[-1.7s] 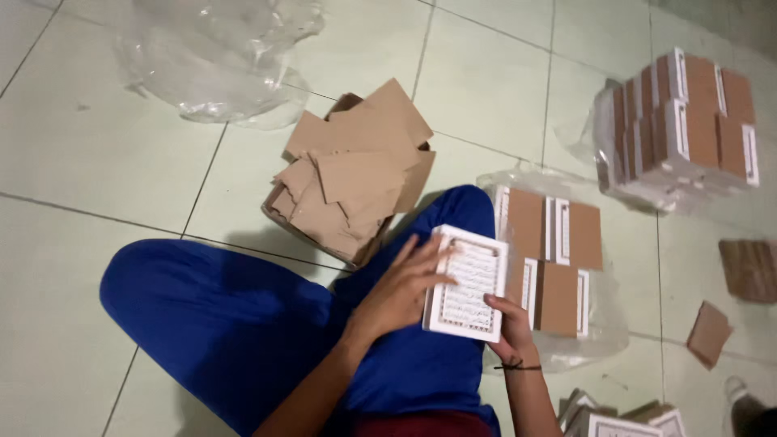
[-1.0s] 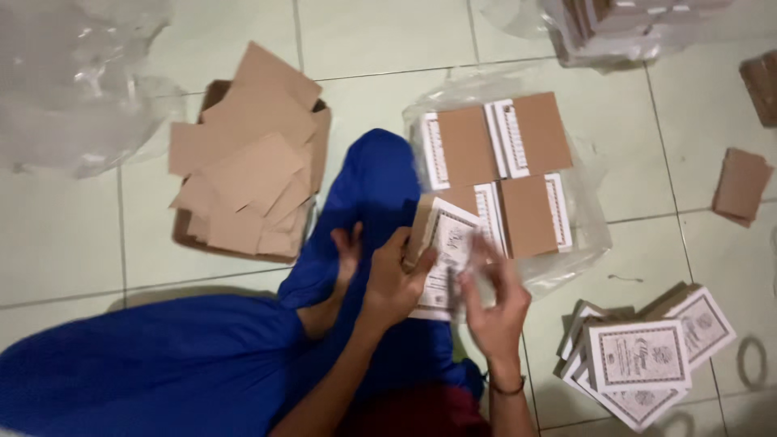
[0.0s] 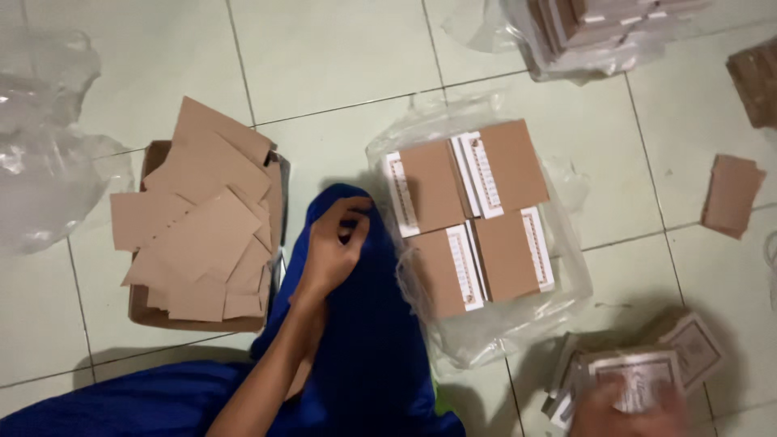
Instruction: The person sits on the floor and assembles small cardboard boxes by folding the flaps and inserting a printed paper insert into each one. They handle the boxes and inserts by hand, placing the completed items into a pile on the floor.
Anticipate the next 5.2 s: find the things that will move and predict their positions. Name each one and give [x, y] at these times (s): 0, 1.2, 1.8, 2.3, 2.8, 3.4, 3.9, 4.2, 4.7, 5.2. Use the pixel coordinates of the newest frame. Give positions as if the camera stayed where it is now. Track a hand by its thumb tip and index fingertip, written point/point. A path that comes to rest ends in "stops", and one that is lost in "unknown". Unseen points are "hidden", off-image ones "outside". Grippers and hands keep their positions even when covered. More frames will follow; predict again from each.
white printed booklet: [425, 187] [426, 184] [317, 248] [171, 340] [203, 314] [180, 321] [182, 322] [183, 323] [171, 324] [164, 327]
brown cardboard cover piece: hidden hidden hidden [163, 324] [245, 288] [215, 293] [223, 288] [227, 288] [220, 282] [207, 281]
left hand: [366, 225]/[371, 210] [343, 237]/[351, 233] [266, 275]/[279, 227] [148, 332]/[158, 350] [160, 327]/[145, 305] [166, 317]/[151, 320] [152, 324]/[140, 320] [144, 326]/[134, 320] [135, 327]/[127, 331] [129, 328]/[123, 334]
right hand: [622, 359]/[636, 369] [397, 222]/[437, 164] [298, 292]/[300, 209] [164, 360]/[164, 295] [240, 284]/[233, 269] [206, 261]/[215, 280] [213, 264]/[219, 278] [215, 264]/[223, 277] [216, 282]/[224, 283] [206, 279]/[211, 291]

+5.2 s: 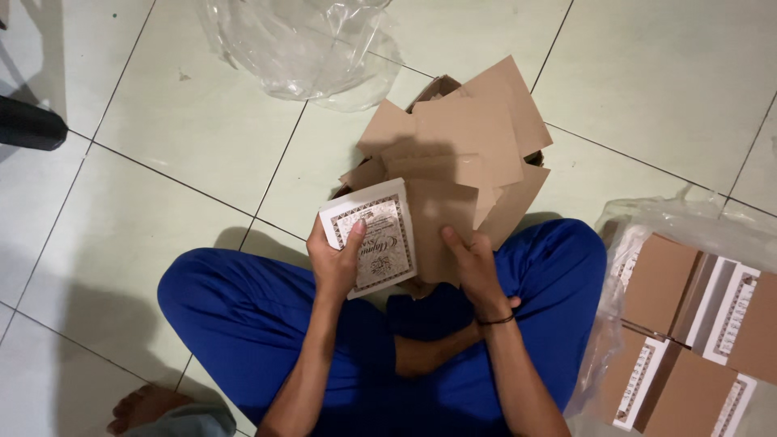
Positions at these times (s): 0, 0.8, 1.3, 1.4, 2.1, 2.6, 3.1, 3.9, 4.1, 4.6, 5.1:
white printed booklet: [370, 239] [367, 239] [365, 239] [362, 235] [364, 234] [366, 237] [367, 239] [388, 279] [388, 255] [393, 242] [395, 252]
brown cardboard cover piece: [441, 232] [447, 232] [448, 232] [445, 222] [425, 202] [436, 202] [433, 201] [443, 195] stops
left hand: [367, 227]/[354, 227] [360, 229]/[346, 231] [355, 233]/[342, 235] [349, 232]/[336, 235] [349, 230]/[338, 236] [349, 233]/[336, 239] [347, 240]/[336, 242] [374, 281]/[363, 270] [377, 274]/[369, 264] [383, 308]/[391, 257] [400, 256]/[395, 247]
right hand: [444, 230]/[435, 241] [449, 226]/[443, 235] [449, 227]/[444, 235] [457, 233]/[453, 239] [444, 236]/[444, 247] [456, 227]/[468, 219] [451, 228]/[449, 211] [472, 217]/[472, 234] [488, 231]/[473, 263] [448, 277]/[470, 267] [431, 269]/[448, 224]

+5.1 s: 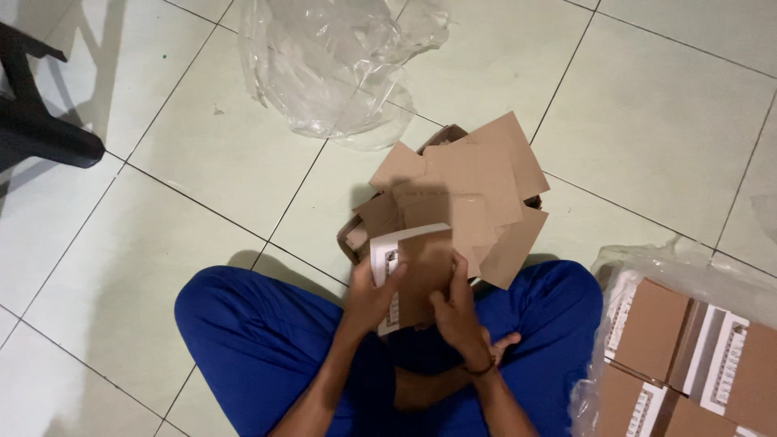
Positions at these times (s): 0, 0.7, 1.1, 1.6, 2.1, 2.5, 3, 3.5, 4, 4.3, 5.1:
white printed booklet: [401, 277] [408, 276] [403, 281] [397, 283] [392, 281] [389, 276] [388, 278] [383, 275] [374, 267] stops
brown cardboard cover piece: [426, 277] [456, 269] [465, 287] [462, 287] [462, 289] [458, 278] [457, 279] [458, 276] [446, 264] [449, 261] [458, 256]
left hand: [406, 280]/[401, 272] [404, 266]/[400, 265] [407, 273]/[390, 259] [394, 269]/[380, 262] [390, 266]/[374, 266] [388, 264]/[371, 267] [383, 263]/[370, 267] [377, 262]/[365, 264] [368, 258]/[354, 263] [372, 258]/[358, 263] [364, 259]/[351, 263]
right hand: [434, 295]/[451, 253] [436, 299]/[442, 297] [465, 260]/[455, 282] [466, 261]/[458, 279] [467, 264]/[464, 278] [453, 270]/[453, 293] [454, 265]/[451, 288] [458, 262]/[456, 279] [438, 276]/[440, 295] [442, 263]/[445, 296] [452, 261]/[448, 275]

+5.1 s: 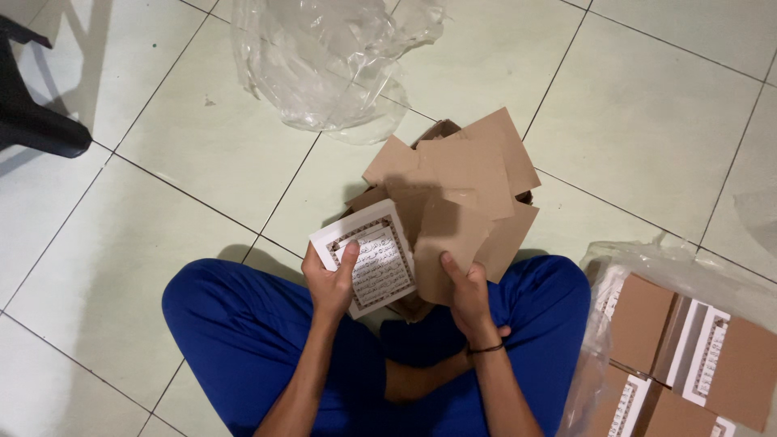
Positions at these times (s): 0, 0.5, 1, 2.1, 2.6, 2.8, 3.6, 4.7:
white printed booklet: [365, 259] [357, 254] [358, 254] [356, 252] [354, 250] [354, 251] [354, 249] [374, 245]
brown cardboard cover piece: [450, 249] [440, 238] [438, 235] [442, 231] [453, 228] [458, 227] [486, 160] [486, 160]
left hand: [357, 252]/[343, 255] [351, 249]/[337, 255] [349, 249]/[336, 253] [345, 249]/[331, 248] [341, 249]/[328, 248] [339, 249]/[325, 248] [339, 246]/[327, 244] [355, 258]/[348, 249]
right hand: [445, 254]/[441, 268] [424, 268]/[425, 279] [434, 261]/[440, 287] [428, 261]/[430, 284] [436, 255]/[435, 273] [444, 254]/[437, 267] [476, 252]/[520, 229] [374, 310]/[380, 276]

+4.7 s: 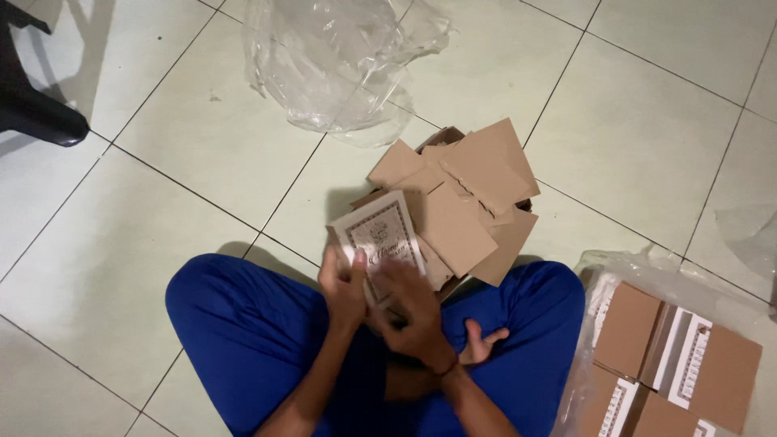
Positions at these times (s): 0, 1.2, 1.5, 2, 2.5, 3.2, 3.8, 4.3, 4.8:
white printed booklet: [380, 246] outside outside outside outside hidden hidden hidden hidden
white booklet with brown cardboard cover: [606, 405] [606, 405] [606, 405] [605, 399] [610, 407] [619, 389] [401, 260] [407, 242] [378, 238]
left hand: [362, 258]/[354, 249] outside outside [621, 400]/[636, 399] [563, 374]/[574, 373] [538, 356]/[541, 354] [396, 249]/[376, 221] [394, 242]/[364, 213] [364, 235]/[364, 231]
right hand: [380, 310]/[388, 276] outside outside [579, 424]/[647, 429] [576, 414]/[650, 410] outside/[630, 408] [422, 263]/[424, 234] [416, 272]/[422, 277] [387, 265]/[401, 222]

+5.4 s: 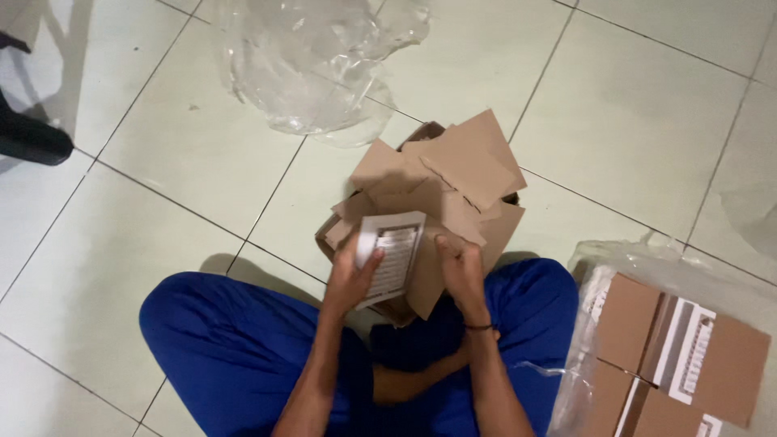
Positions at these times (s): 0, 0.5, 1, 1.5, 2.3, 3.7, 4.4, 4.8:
white booklet with brown cardboard cover: [391, 257] [375, 262] [372, 264] [365, 257] [365, 259] [352, 250] [351, 253] [358, 254]
left hand: [383, 253]/[379, 243] [369, 251]/[358, 235] [364, 249]/[355, 233] [355, 245]/[345, 228] [349, 245]/[340, 229] [330, 243]/[323, 238] [329, 242]/[324, 234] [364, 251]/[338, 233]
right hand: [442, 239]/[441, 263] [443, 237]/[443, 257] [439, 233]/[435, 247] [424, 239]/[426, 250] [435, 241]/[427, 252] [420, 253]/[436, 240] [422, 244]/[434, 234] [418, 250]/[417, 265]

